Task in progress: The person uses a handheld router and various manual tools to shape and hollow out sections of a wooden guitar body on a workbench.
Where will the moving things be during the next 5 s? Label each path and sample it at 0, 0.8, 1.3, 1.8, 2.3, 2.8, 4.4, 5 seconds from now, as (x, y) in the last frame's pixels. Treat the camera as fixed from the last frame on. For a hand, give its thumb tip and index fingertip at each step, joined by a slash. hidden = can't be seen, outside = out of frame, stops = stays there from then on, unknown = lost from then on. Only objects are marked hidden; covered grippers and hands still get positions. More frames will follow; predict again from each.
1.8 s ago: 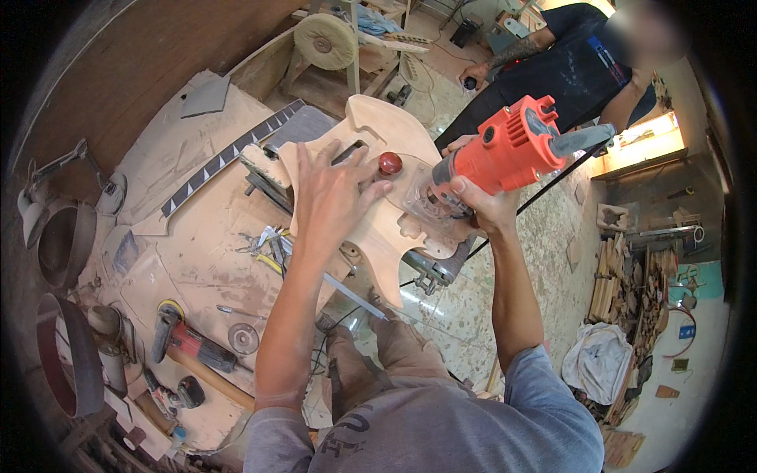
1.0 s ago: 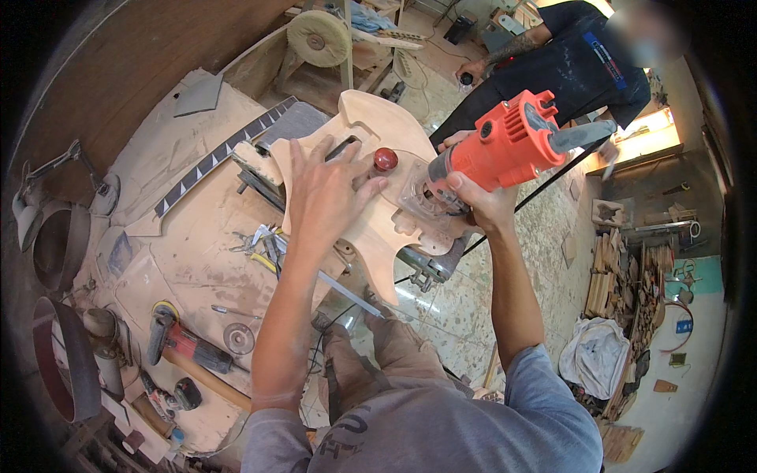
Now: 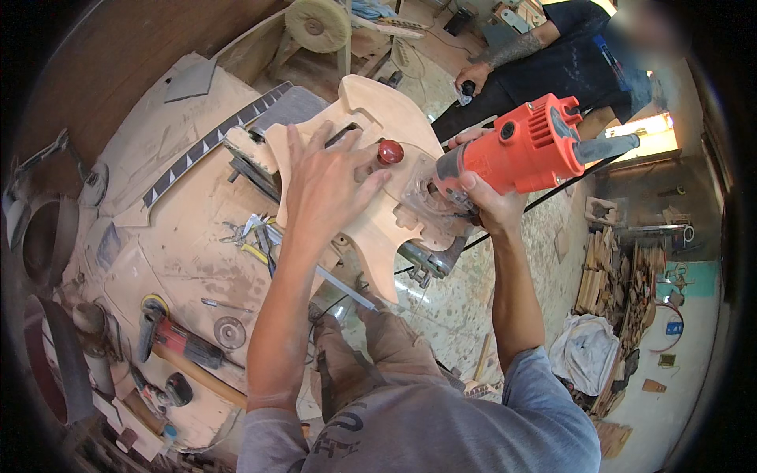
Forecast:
orange handheld router: (504, 157) (500, 157) (501, 159) (503, 163) (506, 165) (502, 166) (486, 153) (492, 155)
left hand: (382, 175)/(376, 147) (379, 170)/(373, 145) (379, 171)/(374, 147) (381, 172)/(375, 148) (383, 176)/(376, 152) (381, 175)/(376, 150) (368, 164)/(368, 142) (370, 164)/(364, 150)
right hand: (455, 177)/(474, 130) (453, 179)/(471, 132) (453, 182)/(470, 139) (455, 184)/(471, 141) (457, 186)/(473, 141) (456, 187)/(472, 146) (444, 177)/(464, 134) (445, 180)/(466, 135)

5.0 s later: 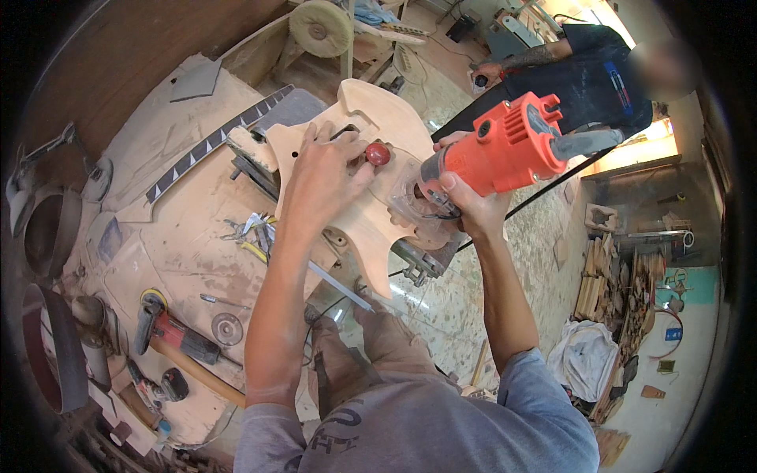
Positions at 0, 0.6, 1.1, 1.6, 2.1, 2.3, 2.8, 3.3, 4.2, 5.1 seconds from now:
orange handheld router: (484, 156) (479, 158) (470, 146) (489, 173) (491, 164) (488, 168) (495, 168) (498, 164) stops
left hand: (367, 164)/(362, 151) (366, 173)/(367, 149) (364, 172)/(364, 146) (368, 184)/(369, 156) (372, 178)/(368, 152) (368, 179)/(373, 154) (377, 178)/(375, 152) (378, 176)/(370, 155) (387, 180)/(379, 155) (387, 179)/(378, 153)
right hand: (438, 179)/(459, 136) (438, 184)/(456, 140) (433, 173)/(448, 129) (441, 195)/(457, 154) (446, 185)/(461, 145) (444, 190)/(461, 149) (447, 188)/(466, 149) (453, 185)/(469, 145) stops

